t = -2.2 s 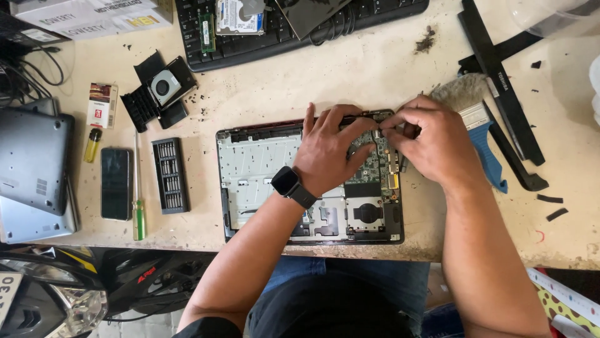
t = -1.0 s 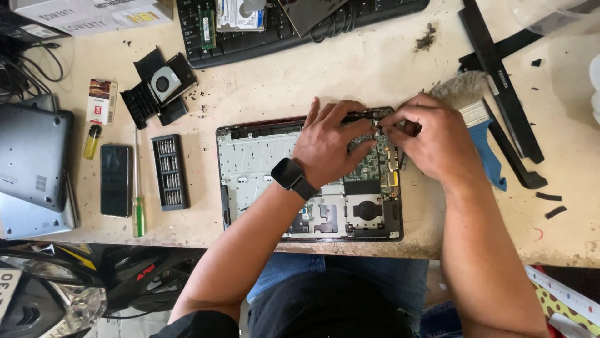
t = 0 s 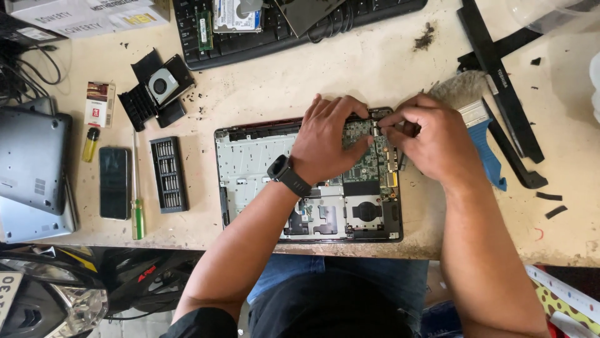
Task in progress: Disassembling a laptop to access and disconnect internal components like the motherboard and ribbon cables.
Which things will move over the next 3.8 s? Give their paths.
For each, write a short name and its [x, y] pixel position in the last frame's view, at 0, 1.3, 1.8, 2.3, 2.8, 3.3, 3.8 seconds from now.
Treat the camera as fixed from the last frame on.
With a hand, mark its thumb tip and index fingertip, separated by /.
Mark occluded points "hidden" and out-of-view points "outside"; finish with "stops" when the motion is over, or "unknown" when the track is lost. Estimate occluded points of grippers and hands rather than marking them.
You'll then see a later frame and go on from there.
left hand: [369, 140]/[366, 117] [380, 123]/[357, 102] [379, 125]/[356, 101] [372, 115]/[356, 101] [367, 113]/[358, 100] [368, 113]/[358, 100] [372, 124]/[357, 103]

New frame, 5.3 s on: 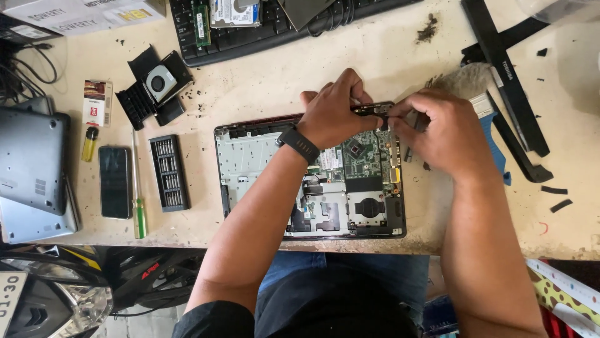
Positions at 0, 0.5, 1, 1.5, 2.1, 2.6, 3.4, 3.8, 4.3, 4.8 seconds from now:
silver precision screwdriver: [410, 148] [410, 148] [410, 148] [410, 148] [410, 148] [410, 148] [410, 148] [410, 148] [410, 148] [398, 125]
left hand: [379, 122]/[357, 100] [384, 121]/[361, 100] [383, 126]/[363, 101] [384, 125]/[362, 100] [383, 125]/[362, 100] [398, 125]/[369, 98] [382, 110]/[364, 95] [338, 100]/[331, 84] [283, 151]/[281, 130] [282, 143]/[285, 117]
right hand: [393, 123]/[392, 116] [396, 125]/[394, 114] [395, 125]/[393, 114] [382, 125]/[386, 113] [389, 120]/[390, 111] [391, 122]/[391, 113] [387, 122]/[387, 117] [380, 125]/[381, 121] [457, 135]/[457, 129] [399, 151]/[395, 139]

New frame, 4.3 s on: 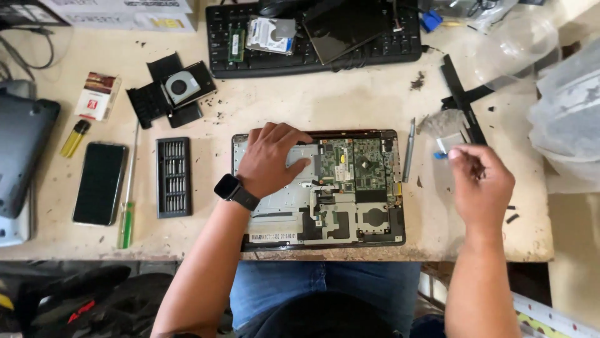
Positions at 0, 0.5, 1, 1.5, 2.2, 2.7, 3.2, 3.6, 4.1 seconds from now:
silver precision screwdriver: [409, 150] [406, 146] [418, 154] [434, 178] [436, 177] [367, 175] [322, 160] stops
left hand: [307, 160]/[308, 141] [306, 153]/[311, 131] [254, 107]/[253, 97] [170, 119]/[185, 117] [192, 124]/[195, 115] [272, 136]/[249, 125] [288, 151]/[268, 128] [292, 152]/[271, 127] [296, 153]/[276, 129]
right hand: [454, 154]/[453, 151] [405, 168]/[402, 158] [412, 171]/[414, 155] [435, 186]/[432, 174] [438, 186]/[433, 178] [369, 185]/[365, 171] [338, 179]/[335, 156] stops

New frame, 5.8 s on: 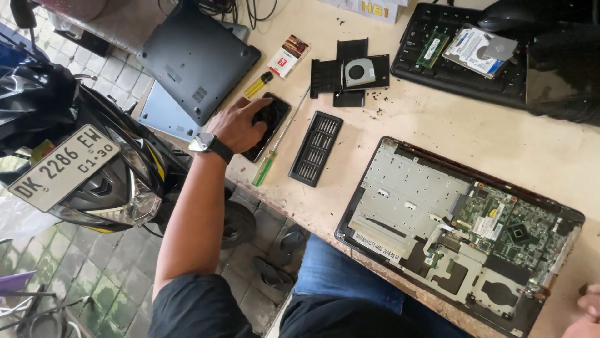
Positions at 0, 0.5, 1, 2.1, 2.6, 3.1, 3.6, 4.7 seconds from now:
left hand: [262, 122]/[270, 98] [253, 123]/[263, 94] [244, 132]/[252, 111] [261, 155]/[262, 123] stops
right hand: [599, 299]/[594, 287] [595, 284]/[582, 282] [592, 283]/[579, 284] [587, 285]/[575, 283] stops

